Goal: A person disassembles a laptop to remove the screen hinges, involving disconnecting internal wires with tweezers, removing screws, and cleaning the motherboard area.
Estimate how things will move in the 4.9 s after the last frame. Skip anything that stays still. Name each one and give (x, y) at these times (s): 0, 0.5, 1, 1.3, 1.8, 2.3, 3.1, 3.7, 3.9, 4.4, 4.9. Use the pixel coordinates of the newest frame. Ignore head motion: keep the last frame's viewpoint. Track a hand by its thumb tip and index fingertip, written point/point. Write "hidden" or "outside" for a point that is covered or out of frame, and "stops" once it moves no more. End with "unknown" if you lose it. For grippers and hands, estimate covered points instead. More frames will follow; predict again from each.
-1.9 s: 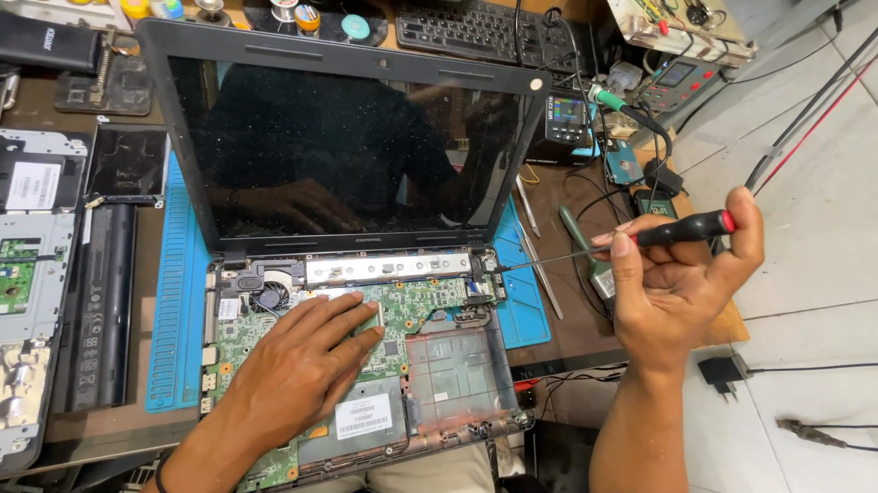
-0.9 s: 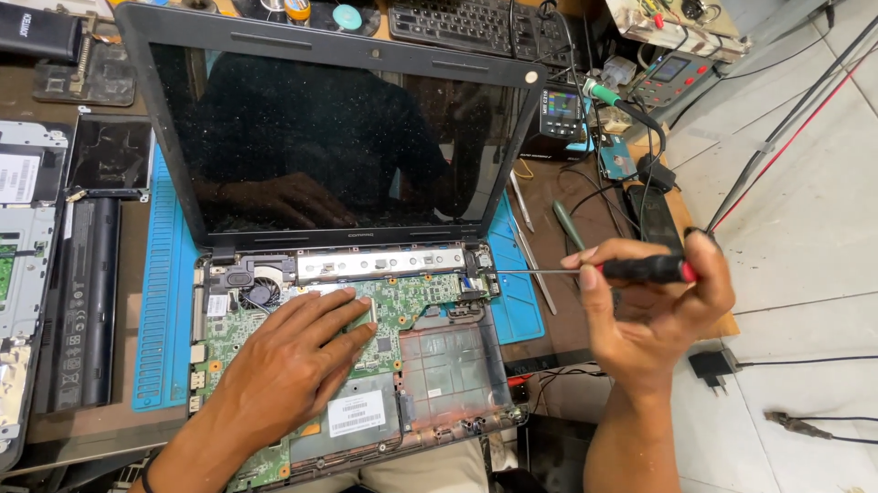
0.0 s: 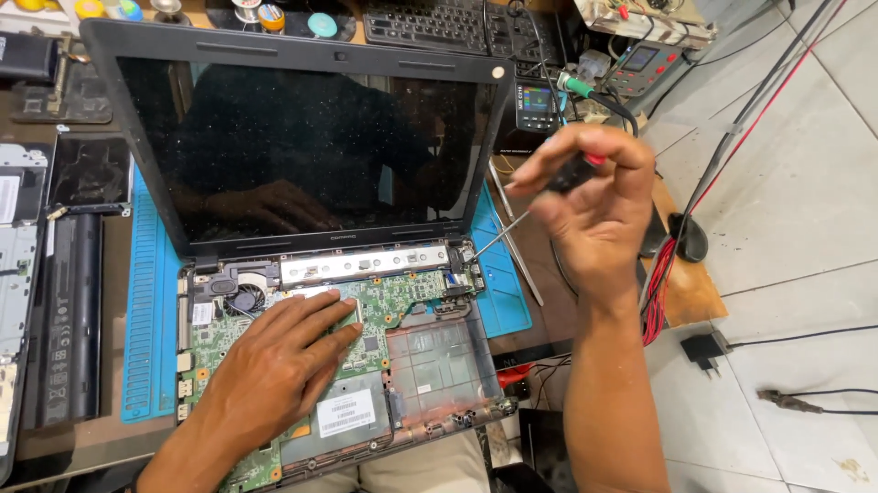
black and red screwdriver: (540, 203) (546, 192) (556, 179) (545, 191) (538, 193) (550, 203) (545, 197) (549, 203) (563, 209) (545, 197) (634, 215)
left hand: (341, 360)/(362, 327) (341, 360)/(363, 324) (350, 349)/(353, 333) (494, 251)/(504, 201) (504, 228)/(503, 219) (520, 240)/(512, 231) (507, 238)/(502, 226) (514, 246)/(504, 229) (508, 246)/(511, 237) (508, 241)/(507, 236) (467, 256)/(476, 244)
right hand: (541, 201)/(586, 146) (545, 156)/(601, 120) (561, 151)/(596, 103) (561, 172)/(579, 117) (529, 181)/(556, 154) (525, 193)/(551, 150) (520, 198)/(554, 142) (540, 195)/(580, 144) (531, 202)/(573, 148) (507, 212)/(541, 181) (605, 206)/(621, 189)

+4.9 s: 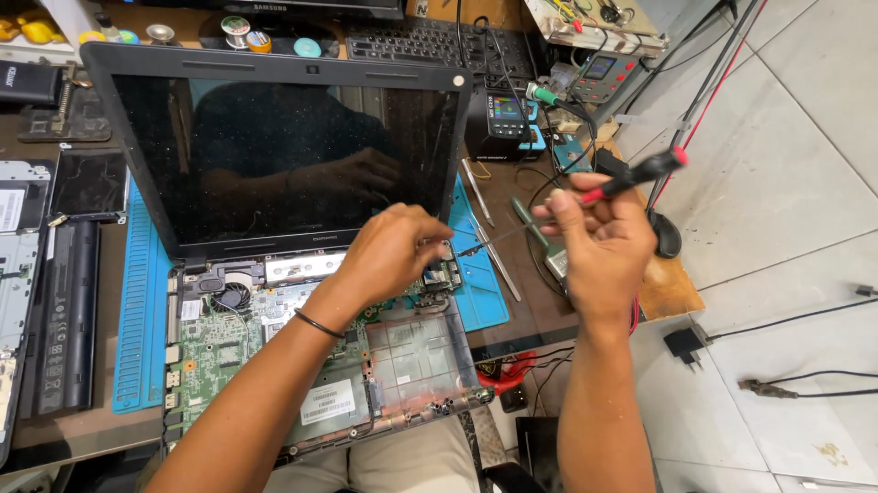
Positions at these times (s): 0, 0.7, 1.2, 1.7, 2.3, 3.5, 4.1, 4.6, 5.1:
black and red screwdriver: (583, 201) (606, 221) (551, 302) (536, 281) (493, 268) stops
open laptop with exposed motherboard: (313, 256) (313, 256) (313, 256) (313, 256) (313, 256) (330, 253) (337, 254) (336, 250) (328, 256)
left hand: (442, 251)/(450, 240) (469, 248)/(478, 232) (444, 239)/(452, 231) (425, 211)/(431, 189) (367, 173)/(384, 161) (192, 491)/(216, 449) (205, 472)/(254, 428) (174, 474)/(235, 425) (149, 470)/(207, 409)
right hand: (559, 195)/(573, 179) (587, 208)/(602, 209) (567, 320)/(558, 293) (536, 289)/(538, 275) (419, 363)/(418, 349) (389, 380)/(386, 363) (387, 388)/(384, 366) (387, 387)/(386, 362) (371, 348)/(350, 338)

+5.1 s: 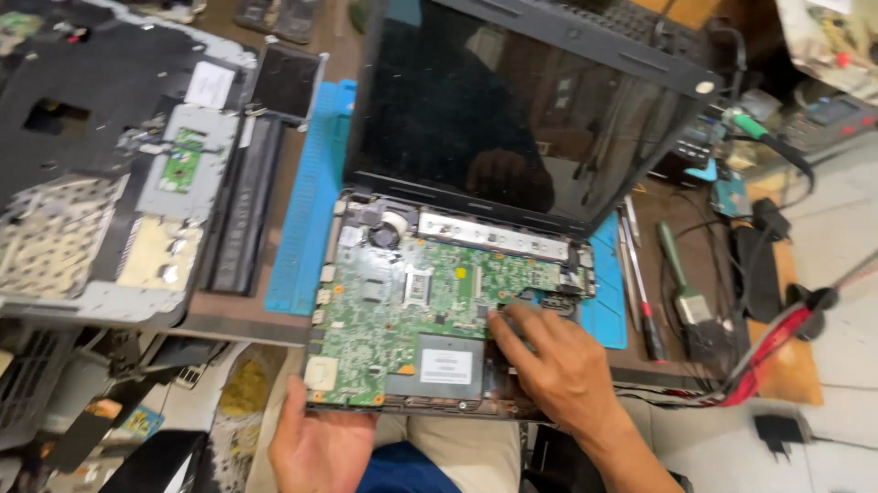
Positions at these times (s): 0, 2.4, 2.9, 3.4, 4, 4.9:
small wired port module: (571, 279) (574, 275) (574, 274) (571, 267) (573, 266) (565, 237)
right hand: (514, 331)/(494, 314) (577, 289)/(573, 272) (583, 282)/(572, 279) (580, 277)/(563, 268) (593, 272)/(564, 271) (570, 248)/(584, 244)

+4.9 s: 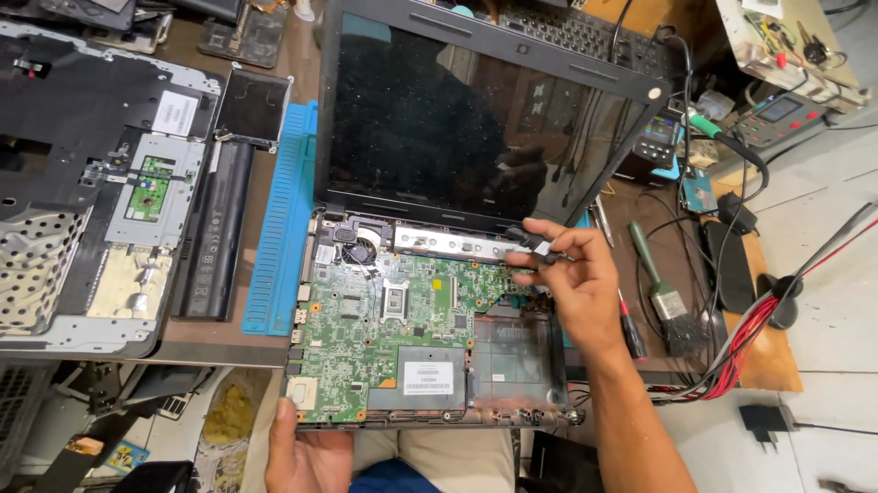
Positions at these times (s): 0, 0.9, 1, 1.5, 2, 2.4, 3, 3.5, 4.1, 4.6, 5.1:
small wired port module: (539, 248) (526, 275) (520, 274) hidden hidden hidden hidden (541, 288) stops
left hand: (281, 400)/(309, 360) (283, 401)/(307, 366) (283, 400)/(308, 362) (284, 401)/(310, 366) (285, 401)/(310, 367) (283, 401)/(310, 363) (286, 401)/(311, 374) (297, 395)/(311, 384) (293, 396)/(309, 376) (294, 407)/(278, 386) (341, 246)/(340, 220)
right hand: (545, 258)/(558, 254) (504, 276)/(518, 288) (503, 278)/(507, 274) (495, 242)/(506, 263) (480, 250)/(493, 264) (486, 249)/(486, 252) (434, 260)/(430, 242) (417, 250)/(418, 261) (419, 254)/(425, 254) (409, 238)/(414, 248) (417, 252)/(415, 247)

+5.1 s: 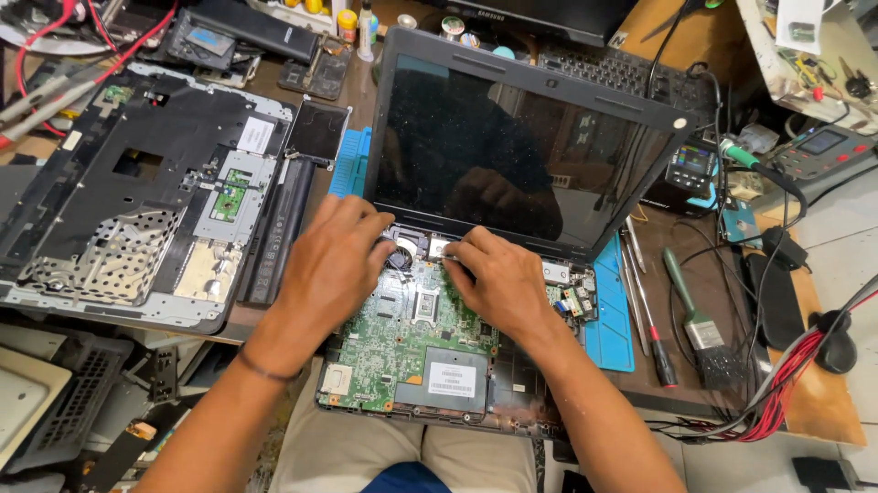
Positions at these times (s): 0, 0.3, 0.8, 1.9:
black plastic bracket: (401, 236) (399, 234) (400, 233) (507, 280)
left hand: (383, 249)/(384, 226) (391, 255)/(376, 244) (395, 251)/(373, 239) (390, 246)/(393, 228)
right hand: (450, 260)/(448, 255) (450, 258)/(451, 257) (454, 266)/(459, 270) (609, 250)/(606, 243)

